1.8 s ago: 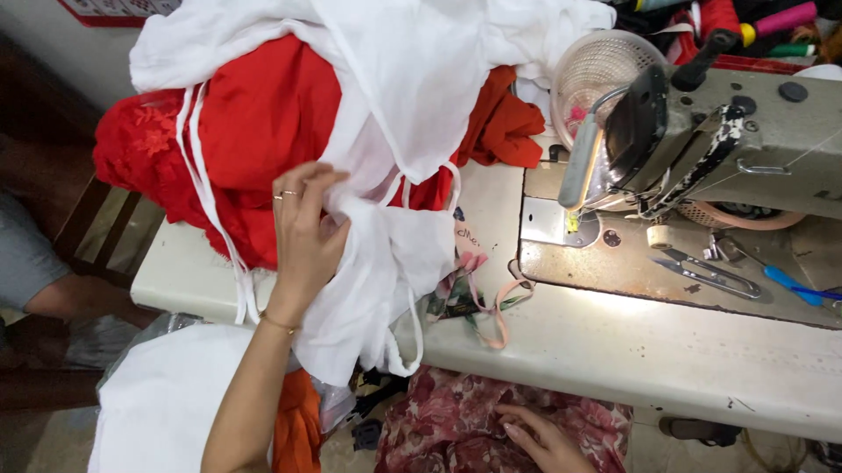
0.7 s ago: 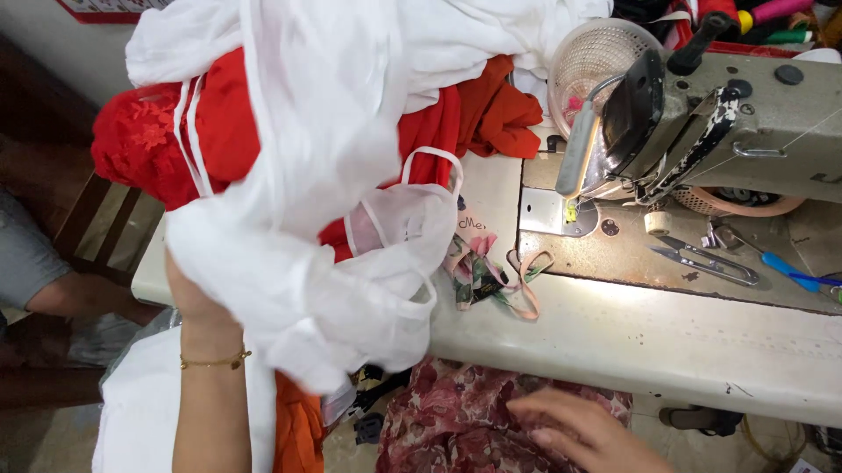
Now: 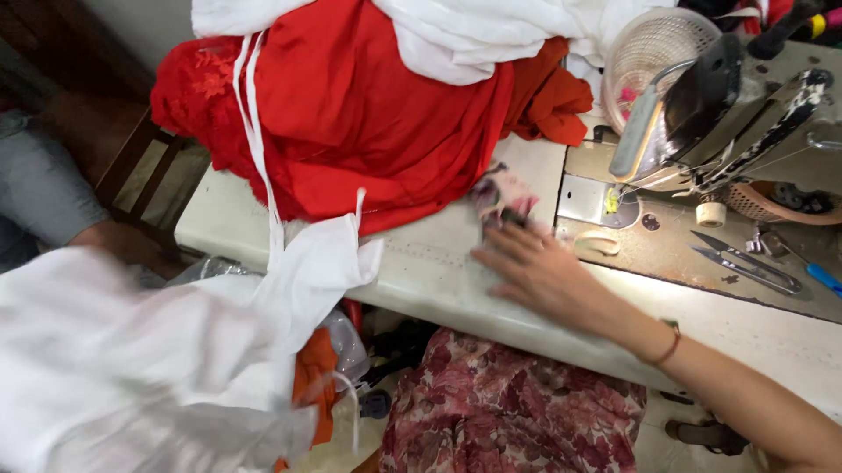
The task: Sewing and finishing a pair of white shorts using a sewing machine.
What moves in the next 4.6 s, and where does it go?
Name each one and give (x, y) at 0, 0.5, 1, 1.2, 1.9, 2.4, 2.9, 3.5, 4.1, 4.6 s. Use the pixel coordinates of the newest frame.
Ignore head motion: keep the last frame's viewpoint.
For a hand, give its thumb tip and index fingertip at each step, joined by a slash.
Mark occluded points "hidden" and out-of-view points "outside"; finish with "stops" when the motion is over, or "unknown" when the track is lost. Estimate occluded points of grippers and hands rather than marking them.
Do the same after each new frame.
white sheer garment with straps: (164, 355) (436, 277) (531, 338) (582, 359) (559, 343) (575, 324) (588, 324) (546, 356) (537, 329) (548, 354)
floral fabric face mask: (504, 206) (549, 239) stops
left hand: (230, 241)/(259, 215) (342, 256)/(374, 228) (473, 313)/(515, 287) (507, 306)/(505, 279) (592, 247)/(578, 247) (506, 246)/(494, 253) (547, 282)/(545, 207) (557, 336)/(569, 330) (549, 325)/(583, 319) (480, 401)/(518, 382)
right hand: (487, 297)/(475, 252) (521, 343)/(532, 315) (642, 302)/(620, 289) (686, 293)/(668, 301) (566, 357)/(591, 323) (734, 300)/(706, 285) (687, 295)/(666, 288) (488, 470)/(476, 436) (570, 350)/(598, 332) (635, 334)/(614, 334)

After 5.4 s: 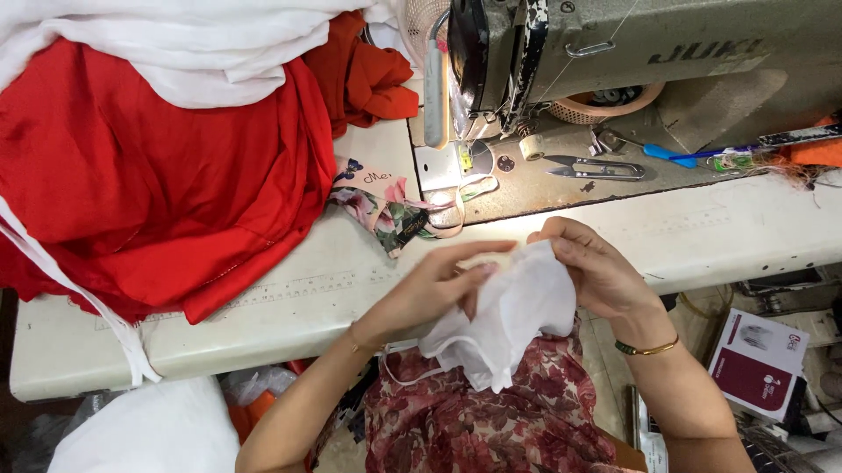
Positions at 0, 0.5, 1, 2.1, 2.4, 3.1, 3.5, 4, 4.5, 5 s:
white sheer garment with straps: (510, 315) (521, 320) (521, 313) (507, 294) (502, 292) (478, 287) (478, 287) (473, 291) (475, 291) (478, 285)
left hand: (486, 269)/(508, 249) (507, 286)/(527, 279) (512, 269)/(521, 269) (463, 251)/(467, 252) (455, 238)/(457, 242) (429, 223)/(424, 234) (428, 224)/(423, 235) (435, 210)/(429, 211) (440, 206)/(447, 214) (430, 204)/(437, 212)
right hand: (558, 239)/(544, 242) (563, 236)/(547, 241) (563, 230)/(551, 235) (555, 226)/(546, 204) (546, 232)/(540, 221) (556, 236)/(554, 230) (557, 236)/(556, 230) (573, 222)/(574, 221) (502, 232)/(496, 212) (508, 213)/(508, 228)

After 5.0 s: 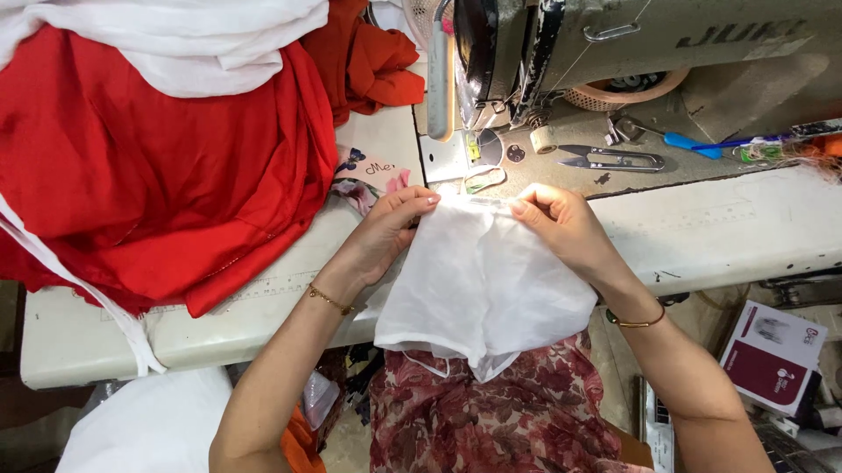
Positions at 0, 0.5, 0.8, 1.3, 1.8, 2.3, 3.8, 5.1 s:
white sheer garment with straps: (480, 282) (481, 280) (482, 280) (472, 278) (468, 272) (473, 276) (494, 292) (219, 432)
left hand: (431, 198)/(439, 205) (429, 198)/(436, 204) (430, 196)/(440, 204) (425, 190)/(438, 197) (419, 184)/(431, 190) (410, 180)/(422, 186) (513, 363)/(491, 284) (189, 469)/(188, 452)
right hand: (514, 207)/(513, 222) (519, 207)/(520, 222) (520, 205)/(522, 221) (517, 213)/(521, 203) (510, 301)/(508, 294) (530, 262)/(535, 252) (532, 264)/(534, 256) (416, 395)/(381, 374)

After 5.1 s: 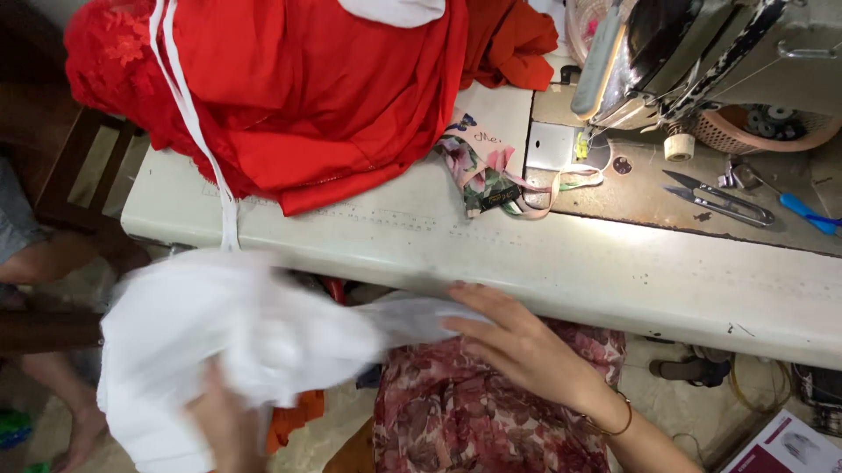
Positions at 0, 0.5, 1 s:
white sheer garment with straps: (257, 335) (210, 353) (219, 347)
left hand: (223, 358)/(223, 344) (231, 391)/(193, 360) (219, 248)/(186, 230)
right hand: (462, 356)/(438, 324) (483, 325)/(468, 301) (502, 312)/(487, 287)

